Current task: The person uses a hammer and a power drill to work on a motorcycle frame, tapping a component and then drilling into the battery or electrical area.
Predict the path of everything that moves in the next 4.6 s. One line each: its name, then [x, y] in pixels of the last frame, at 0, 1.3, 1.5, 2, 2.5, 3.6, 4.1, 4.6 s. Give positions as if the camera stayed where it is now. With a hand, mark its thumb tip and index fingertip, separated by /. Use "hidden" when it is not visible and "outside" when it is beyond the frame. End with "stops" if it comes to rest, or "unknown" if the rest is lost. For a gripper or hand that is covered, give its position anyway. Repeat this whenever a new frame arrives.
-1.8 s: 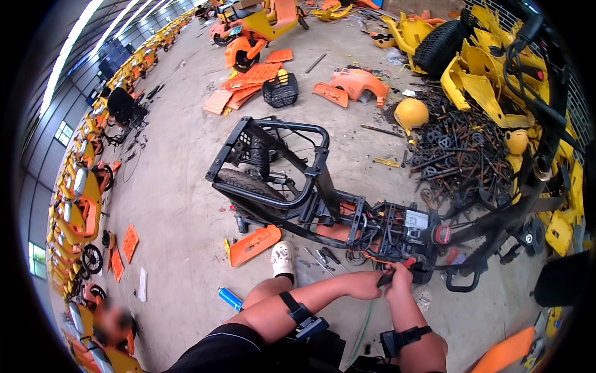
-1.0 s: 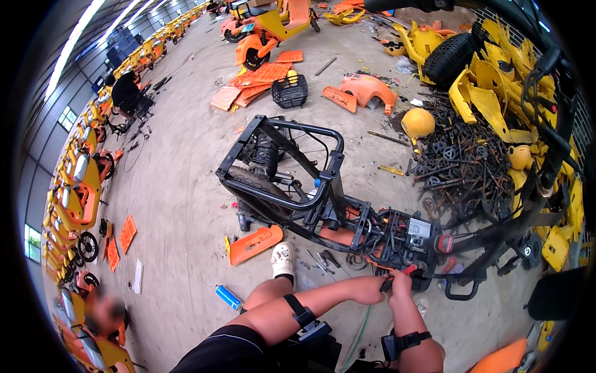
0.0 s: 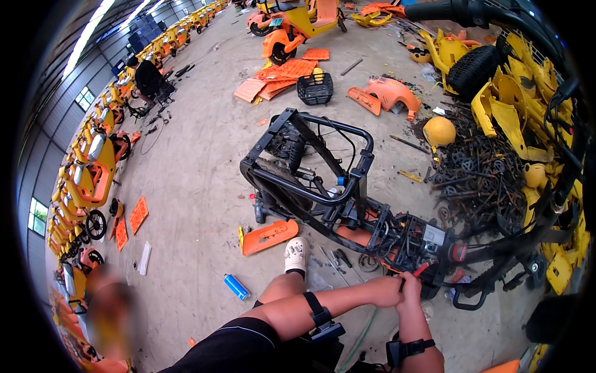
red and black handled hammer: [414, 275] [400, 273] [400, 272] [393, 275] [399, 276] [422, 304] [417, 271] [397, 260]
left hand: [400, 297]/[397, 285] [402, 310]/[403, 280] [400, 273]/[400, 269] [397, 259]/[398, 255] [358, 175]/[360, 171] [322, 167]/[320, 164] [323, 168]/[320, 167] [321, 172]/[316, 170]
right hand: [402, 274]/[401, 274] [397, 272]/[391, 274] [397, 271]/[390, 272] [389, 278]/[383, 280] [395, 276]/[389, 278] [427, 283]/[436, 283] [415, 261]/[407, 269] [394, 265]/[392, 268]

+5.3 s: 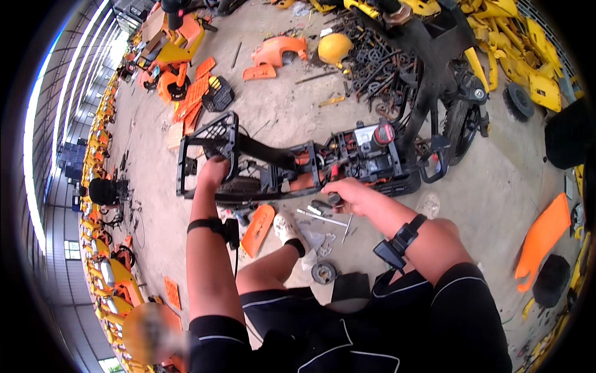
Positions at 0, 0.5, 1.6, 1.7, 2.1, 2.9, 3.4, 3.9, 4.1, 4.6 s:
red and black handled hammer: [334, 177] [333, 168] [332, 163] [332, 164] [329, 172] stops
left hand: [227, 160]/[226, 161] [228, 163]/[227, 162] [225, 158]/[225, 157] [225, 156]/[225, 156] [222, 155]/[221, 157] [229, 153]/[227, 149] [229, 156]/[229, 150] [207, 158]/[207, 149] [187, 204]/[204, 177] [241, 354]/[269, 337]
right hand: [323, 189]/[327, 191] [326, 190]/[327, 187] [328, 190]/[335, 188] [332, 199]/[337, 196] [331, 176]/[334, 169] [376, 136]/[386, 122] [382, 133]/[393, 127] [375, 135]/[391, 124] [381, 135]/[395, 124] [382, 134]/[397, 122]

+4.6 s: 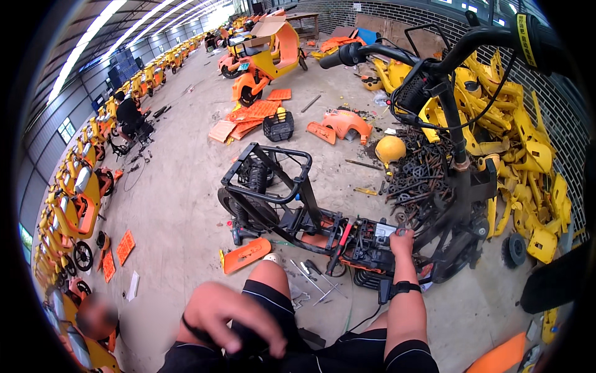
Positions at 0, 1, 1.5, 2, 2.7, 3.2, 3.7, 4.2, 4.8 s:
left hand: [244, 339]/[281, 332] [283, 181]/[278, 186] [285, 181]/[283, 177] [283, 183]/[282, 180] [252, 312]/[270, 294] [274, 304]/[294, 284] [270, 182]/[266, 184] [273, 183]/[271, 183] [276, 184]/[272, 184]
right hand: [394, 235]/[408, 230] [384, 234]/[403, 229] [394, 225]/[404, 229] [394, 226]/[409, 226] [384, 232]/[399, 222] [385, 231]/[400, 222] [383, 229]/[403, 224] [382, 229]/[400, 223] [386, 234]/[400, 227]

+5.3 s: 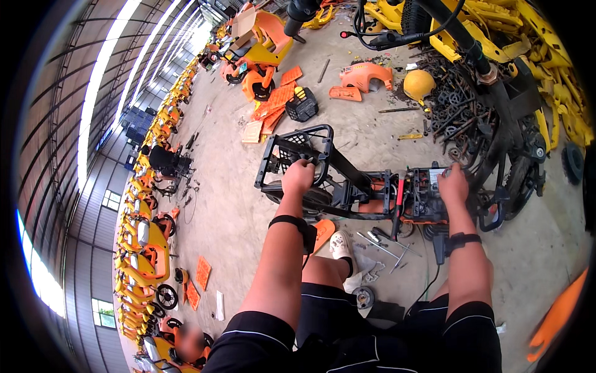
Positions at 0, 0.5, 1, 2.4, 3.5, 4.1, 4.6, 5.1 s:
grey and red cordless power drill: [441, 188] [448, 183] [436, 171] [426, 192] [411, 205] [411, 202] [415, 210] [416, 216]
right hand: [442, 176]/[453, 168] [453, 169]/[464, 164] [445, 158]/[452, 160] [422, 182]/[420, 187] [401, 200]/[394, 196] [406, 190]/[404, 193] [411, 194]/[409, 199] [412, 199]/[409, 203]

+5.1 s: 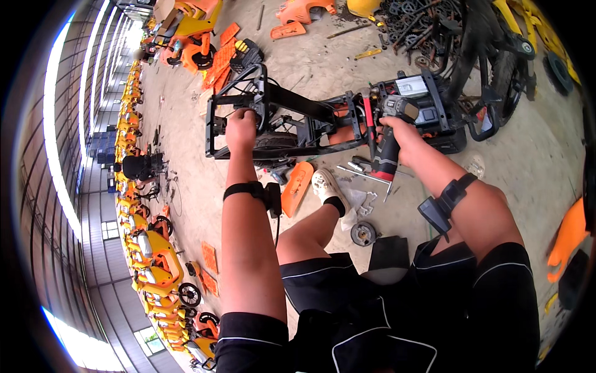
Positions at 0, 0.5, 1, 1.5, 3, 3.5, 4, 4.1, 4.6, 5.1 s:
grey and red cordless power drill: [392, 136] [394, 133] [391, 130] [388, 131] [411, 130] [403, 147] [439, 160] [425, 161] [417, 160] [408, 160]
left hand: [249, 112]/[252, 112] [251, 113]/[252, 113] [250, 113]/[252, 112] [250, 114]/[252, 113] [130, 261]/[116, 257] unknown
right hand: [381, 119]/[380, 124] [384, 113]/[381, 118] [381, 110]/[377, 118] [377, 112]/[375, 118] [395, 124]/[397, 126] [384, 139]/[386, 138] [411, 145]/[413, 143] [403, 144]/[404, 144] [401, 146]/[410, 150] [393, 152]/[394, 152]

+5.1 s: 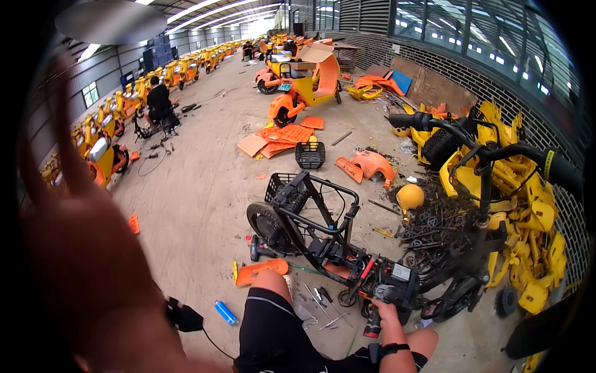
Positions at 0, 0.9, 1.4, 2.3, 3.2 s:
grey and red cordless power drill: [378, 310] [376, 303] [377, 310] [366, 304] [373, 302]
right hand: [373, 300]/[373, 300] [371, 299]/[373, 297] [373, 301]/[375, 298] [361, 298]/[367, 295] [367, 293]/[372, 288]

